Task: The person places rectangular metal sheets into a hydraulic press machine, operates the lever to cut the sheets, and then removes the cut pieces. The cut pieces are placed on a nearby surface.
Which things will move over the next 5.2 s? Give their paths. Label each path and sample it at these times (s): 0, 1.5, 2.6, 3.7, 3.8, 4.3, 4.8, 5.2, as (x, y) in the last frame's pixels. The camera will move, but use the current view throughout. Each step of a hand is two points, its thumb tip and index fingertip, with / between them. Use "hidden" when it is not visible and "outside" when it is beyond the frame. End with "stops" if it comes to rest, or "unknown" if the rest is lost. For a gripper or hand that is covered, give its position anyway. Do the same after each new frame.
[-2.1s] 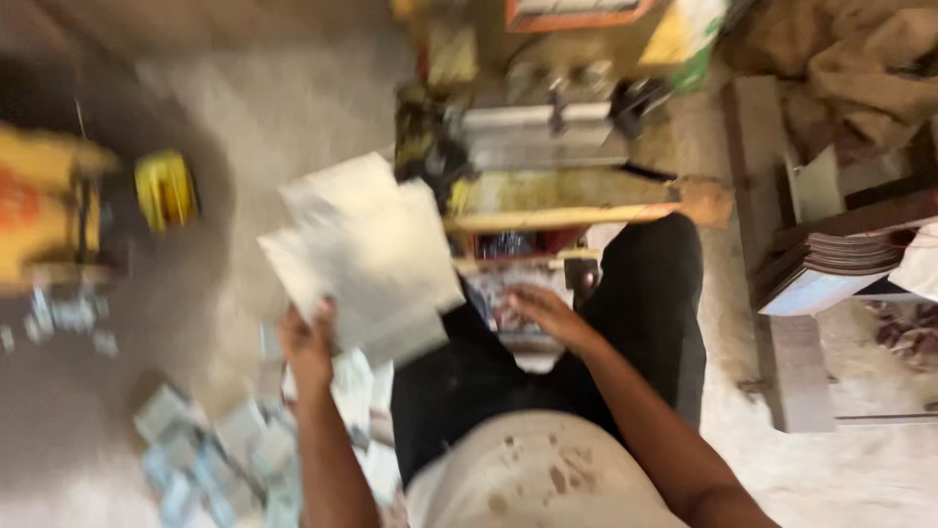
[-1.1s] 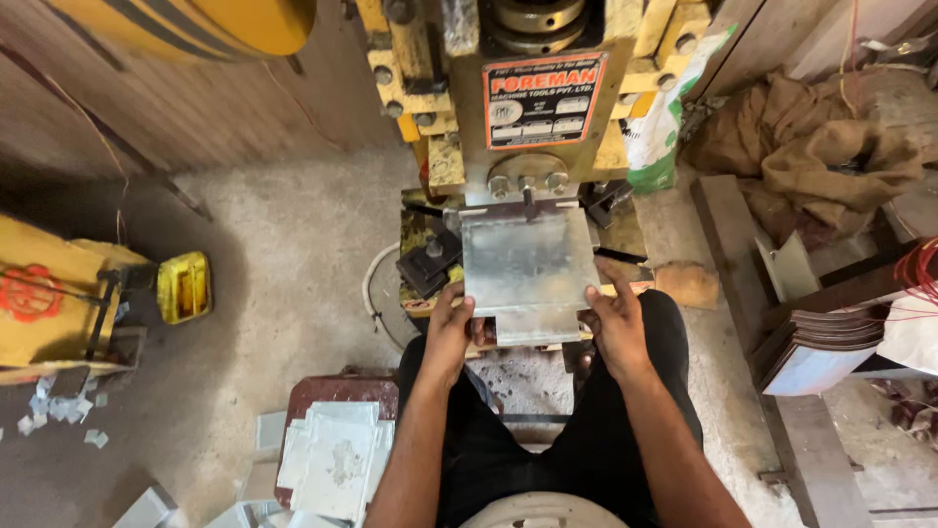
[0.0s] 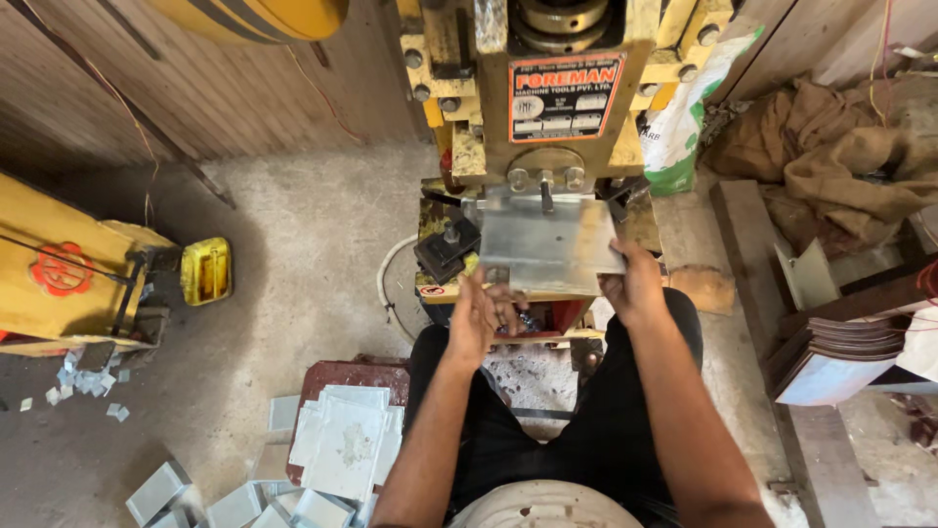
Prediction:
notched galvanized metal sheet: (547, 242) (542, 250) (533, 250) (540, 240) (560, 272) (550, 246) (542, 224) (549, 221)
left hand: (460, 273)/(502, 255) (453, 279)/(495, 282) (491, 294)/(488, 279) (554, 267)/(562, 289) (554, 307)/(561, 319) (531, 300)/(490, 259) (509, 266)/(486, 229) (507, 254)/(472, 233)
right hand: (621, 237)/(608, 241) (633, 269)/(609, 265) (559, 298)/(550, 300) (624, 286)/(591, 285) (644, 280)/(611, 272) (581, 287)/(612, 243) (576, 260)/(602, 223) (578, 258)/(618, 221)

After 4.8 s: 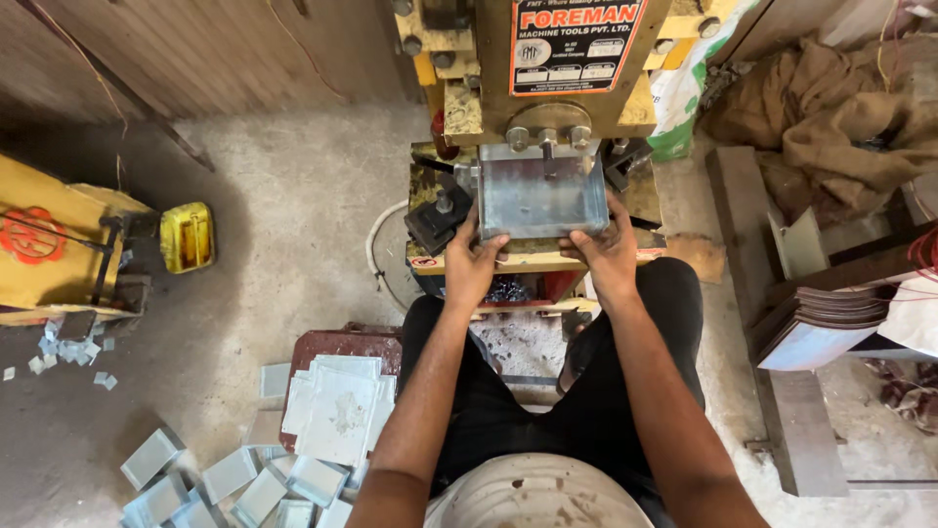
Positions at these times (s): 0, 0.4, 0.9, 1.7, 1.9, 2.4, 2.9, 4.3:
notched galvanized metal sheet: (541, 195) (548, 191) (552, 234) (233, 486) (246, 496) stops
notched metal sheet with a stain: (339, 408) (339, 408) (339, 408) (339, 408) (339, 408) (331, 403) (362, 316) (536, 227)
left hand: (505, 238)/(481, 201) (503, 226)/(467, 205) (489, 277)/(498, 268) (315, 468)/(328, 458) (347, 446)/(350, 452) (313, 425)/(329, 434) (331, 350)/(337, 341) (443, 245)/(477, 243)
right hand: (574, 233)/(601, 194) (576, 230)/(618, 192) (619, 245)/(622, 242) (484, 345)/(476, 338) (487, 342)/(478, 336) (505, 327)/(497, 322) (507, 341)/(493, 323) (641, 240)/(610, 236)

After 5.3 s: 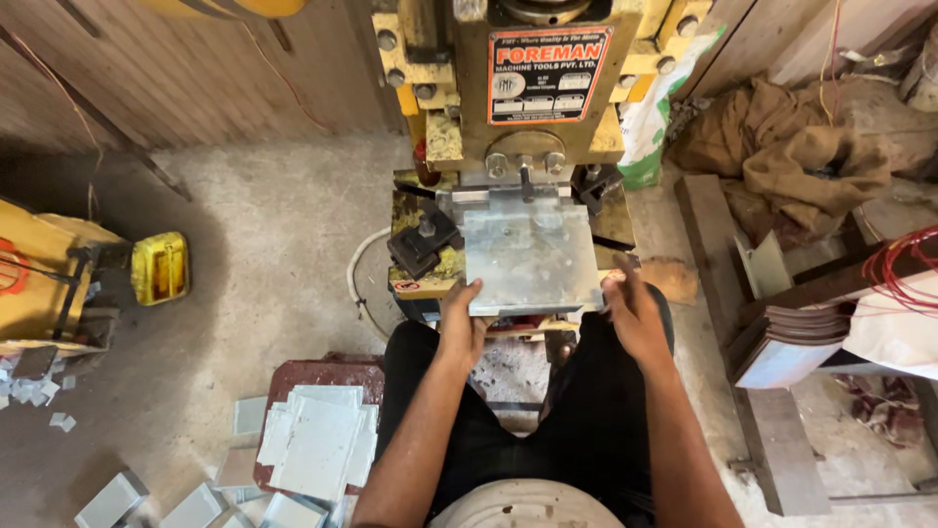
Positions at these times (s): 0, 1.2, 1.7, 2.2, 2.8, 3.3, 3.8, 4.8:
notched metal sheet with a stain: (531, 260) (522, 225) (513, 224) (521, 231) (530, 228) (548, 241) (523, 219) (526, 213)
left hand: (479, 282)/(479, 273) (449, 258)/(483, 252) (474, 266)/(471, 254) (486, 301)/(501, 293) (538, 259)/(553, 283) (492, 284)/(479, 260) (488, 261)/(462, 224) (483, 257)/(459, 227)
right hand: (608, 283)/(615, 257) (582, 225)/(572, 220) (540, 275)/(533, 278) (546, 273)/(539, 277) (604, 272)/(569, 271) (581, 266)/(602, 237) (554, 253)/(579, 221) (578, 237)/(580, 218)

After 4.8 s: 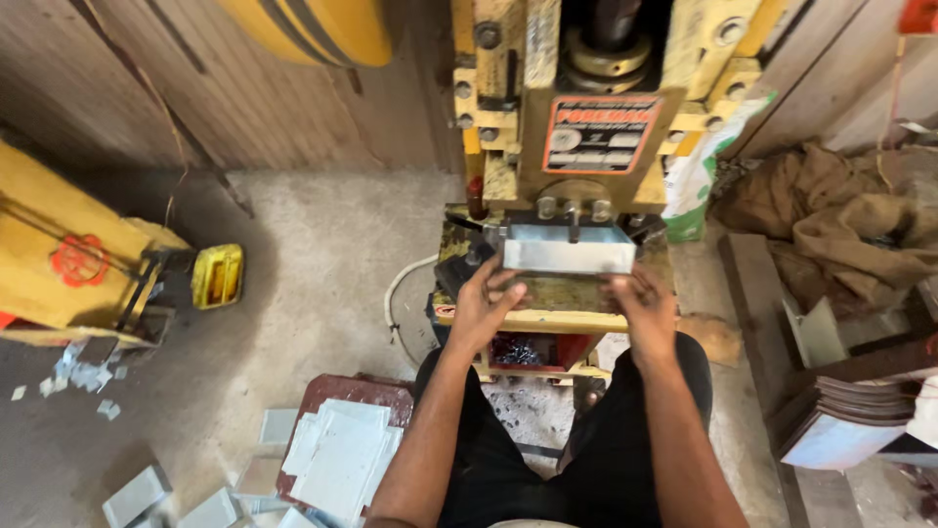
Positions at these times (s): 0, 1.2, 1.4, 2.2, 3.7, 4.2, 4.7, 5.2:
notched metal sheet with a stain: (569, 249) (242, 508) (299, 505) stops
notched galvanized metal sheet: (343, 456) (343, 456) (333, 427) (437, 329) (573, 253) (603, 275) (548, 281) (558, 265)
left hand: (521, 287)/(500, 257) (319, 484)/(331, 491) (337, 468)/(345, 480) (402, 354)/(410, 356) (476, 287)/(508, 287) (513, 320)/(545, 302) (511, 301)/(506, 290) (500, 304)/(506, 290)
right hand: (618, 279)/(621, 260) (491, 380)/(485, 371) (497, 379)/(490, 371) (550, 375)/(536, 345) (665, 284)/(640, 282) (622, 322)/(620, 301) (639, 315)/(648, 291) (627, 313)/(627, 284)

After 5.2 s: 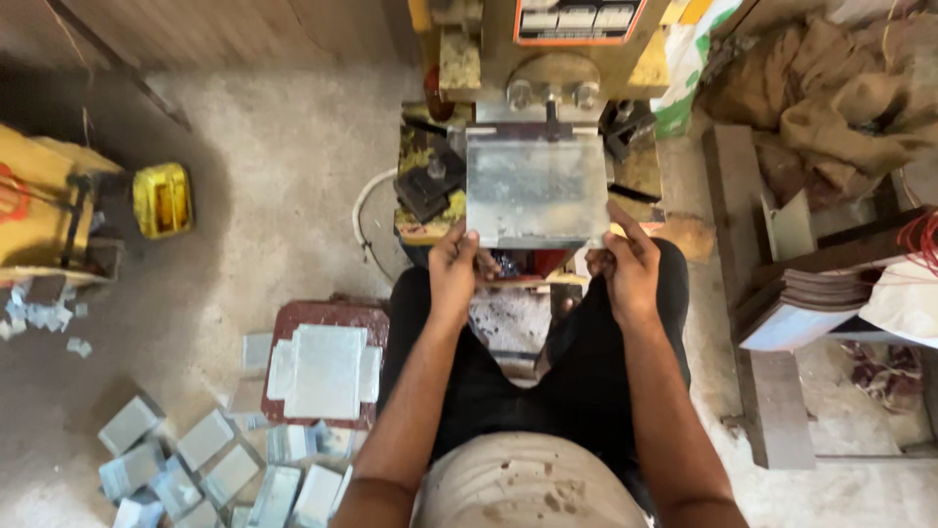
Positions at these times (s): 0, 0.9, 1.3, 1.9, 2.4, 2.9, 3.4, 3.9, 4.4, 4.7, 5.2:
notched galvanized metal sheet: (535, 188) (540, 178) (551, 180) (534, 181) (545, 152) (562, 223) (544, 175) (543, 163) (554, 169) (579, 205) (499, 253)
left hand: (472, 234)/(479, 218) (462, 215)/(495, 200) (497, 226)/(505, 214) (500, 257)/(508, 244) (543, 225)/(542, 224) (499, 228)/(514, 240) (505, 226)/(478, 185) (498, 209)/(471, 174) (507, 205)/(479, 167) (495, 255)/(501, 226) (448, 270)/(455, 295)
right hand: (608, 235)/(609, 204) (623, 173)/(607, 175) (566, 240)/(571, 227) (554, 231)/(546, 241) (577, 235)/(576, 224) (664, 218)/(620, 215) (568, 223)/(612, 171) (574, 206)/(607, 166) (579, 197)/(605, 163) (646, 200)/(620, 196) (548, 248)/(565, 227)

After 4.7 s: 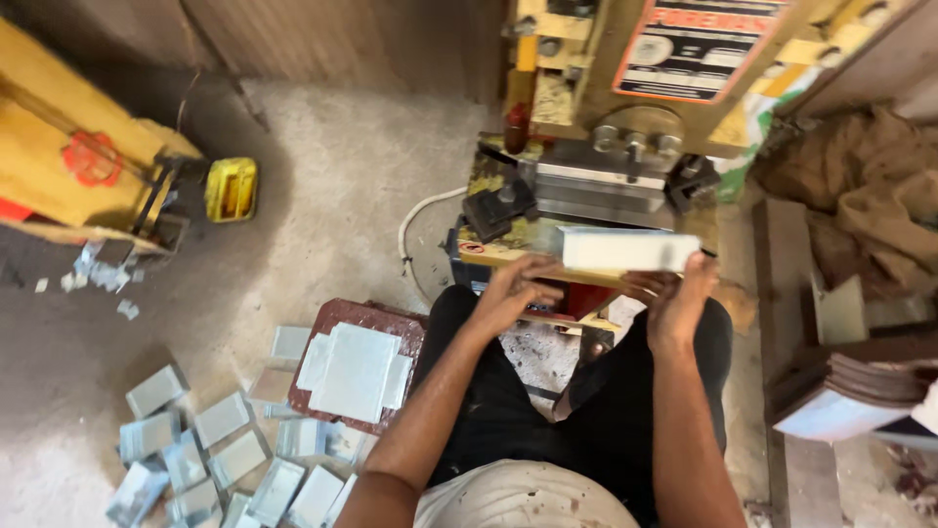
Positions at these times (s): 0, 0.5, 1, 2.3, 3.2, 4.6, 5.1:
notched galvanized metal sheet: (627, 251) (543, 285) (282, 401) hidden hidden hidden hidden
notched galvanized metal sheet: (355, 373) (355, 373) (355, 373) (344, 379) (508, 263) (587, 247) (605, 238)
left hand: (539, 286)/(548, 261) (492, 294)/(493, 321) (318, 417)/(338, 406) (343, 406)/(337, 422) (448, 294)/(439, 293) (484, 254)/(521, 253) (512, 265)/(550, 249)
right hand: (694, 255)/(667, 249) (590, 288)/(609, 271) (486, 334)/(480, 326) (516, 316)/(510, 315) (598, 303)/(570, 291) (684, 280)/(656, 262) (686, 266)/(677, 258)

